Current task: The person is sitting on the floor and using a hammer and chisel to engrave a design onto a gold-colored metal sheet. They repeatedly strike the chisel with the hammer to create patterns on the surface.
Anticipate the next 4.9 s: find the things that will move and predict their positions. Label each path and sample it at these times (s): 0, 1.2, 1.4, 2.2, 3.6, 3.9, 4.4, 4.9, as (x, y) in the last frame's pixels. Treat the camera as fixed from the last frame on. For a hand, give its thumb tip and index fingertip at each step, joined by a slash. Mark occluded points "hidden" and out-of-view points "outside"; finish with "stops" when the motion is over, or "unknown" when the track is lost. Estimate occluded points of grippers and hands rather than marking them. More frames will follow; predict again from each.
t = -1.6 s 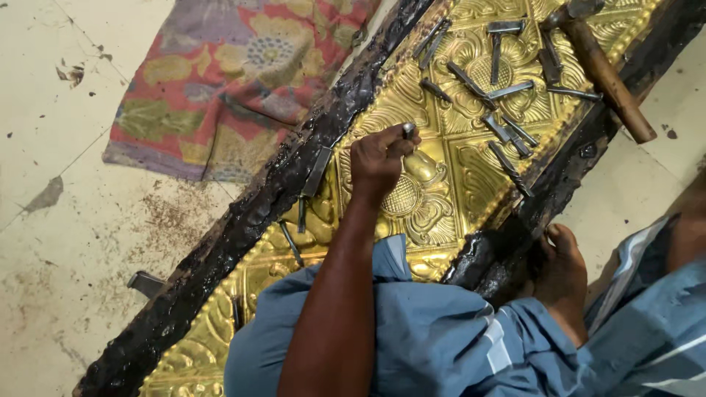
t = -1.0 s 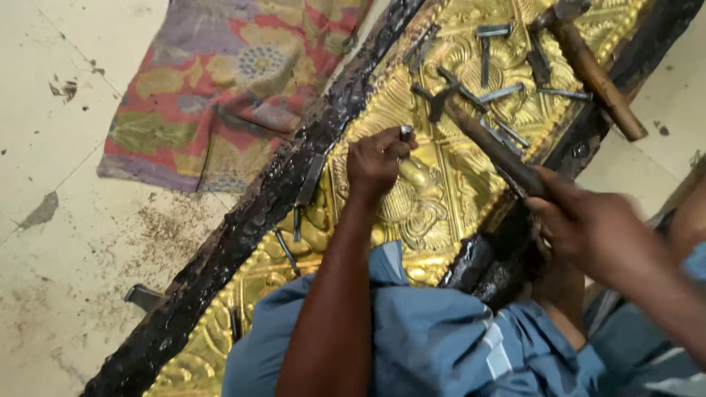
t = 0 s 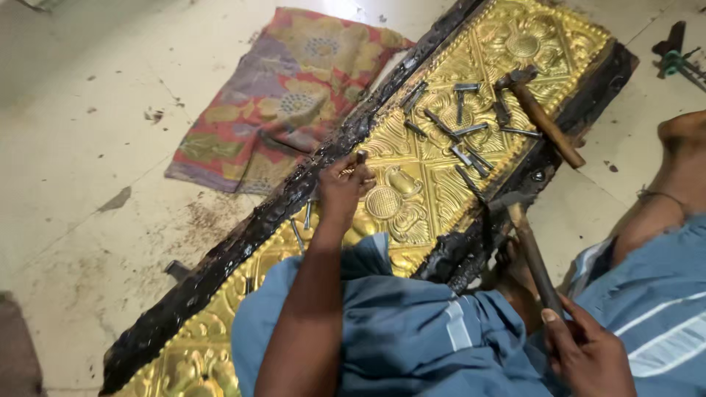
hammer with dark handle: (532, 259) (471, 161) (452, 162) hidden (459, 154) (452, 155) (477, 138) (513, 113)
small steel chisel: (361, 160) (384, 161) (385, 162) (388, 160) (368, 161) (373, 157) (379, 161) (373, 163)
left hand: (362, 166)/(361, 156) (386, 161)/(389, 157) (387, 165)/(389, 160) (385, 162)/(389, 157) (371, 172)/(361, 153) (377, 161)/(368, 139) (379, 164)/(365, 134) (378, 168)/(355, 139)
right hand: (547, 312)/(550, 295) (489, 225)/(502, 197) (488, 224)/(495, 182) (469, 208)/(462, 183) (483, 216)/(492, 182) (481, 212)/(487, 173) (489, 196)/(487, 165) (486, 157)/(492, 151)

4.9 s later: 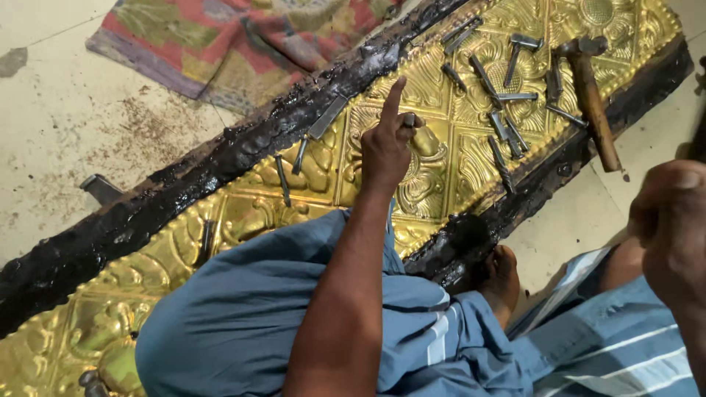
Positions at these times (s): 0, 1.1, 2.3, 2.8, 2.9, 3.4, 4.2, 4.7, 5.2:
hammer with dark handle: (699, 138) (549, 132) (601, 116) (575, 131) (583, 120) (511, 150) (473, 159) (539, 147) (629, 129)
small steel chisel: (408, 121) (407, 122) (411, 137) (405, 138) (405, 134) (411, 129) (407, 128) (410, 123) (411, 119)
left hand: (409, 128)/(398, 83) (400, 141)/(393, 96) (405, 142)/(397, 94) (398, 142)/(387, 93) (403, 141)/(387, 95) (402, 126)/(390, 91) (407, 123)/(394, 78) (405, 125)/(395, 80) (406, 127)/(397, 74)
right hand: (629, 183)/(621, 171) (557, 215)/(576, 176) (607, 227)/(628, 192) (564, 209)/(588, 170) (582, 210)/(609, 170) (527, 222)/(545, 187) (515, 214)/(515, 179) (499, 211)/(499, 167) (535, 196)/(535, 159)

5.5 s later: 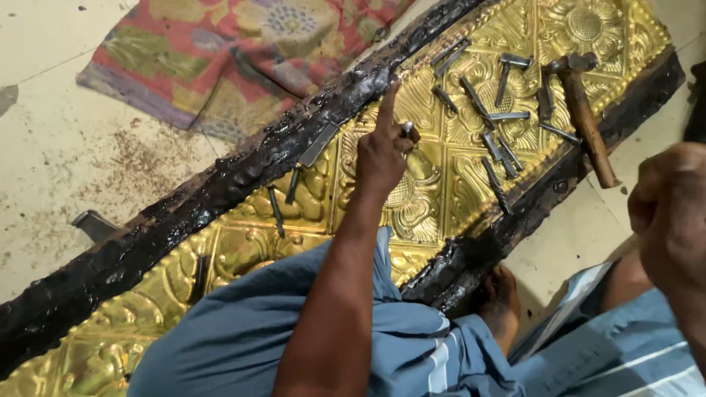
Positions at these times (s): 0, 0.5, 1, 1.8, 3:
hammer with dark handle: (698, 114) (620, 111) (565, 110) (488, 159) (512, 232)
small steel chisel: (407, 130) (407, 122) (417, 122) (419, 128) (387, 124)
left hand: (401, 137)/(390, 81) (402, 131)/(397, 72) (407, 130)/(416, 72) (410, 132)/(439, 82) (399, 136)/(388, 112)
right hand: (580, 176)/(577, 148) (528, 191)/(520, 169) (556, 171)/(562, 144) (530, 204)/(537, 202) (507, 285)/(512, 267)

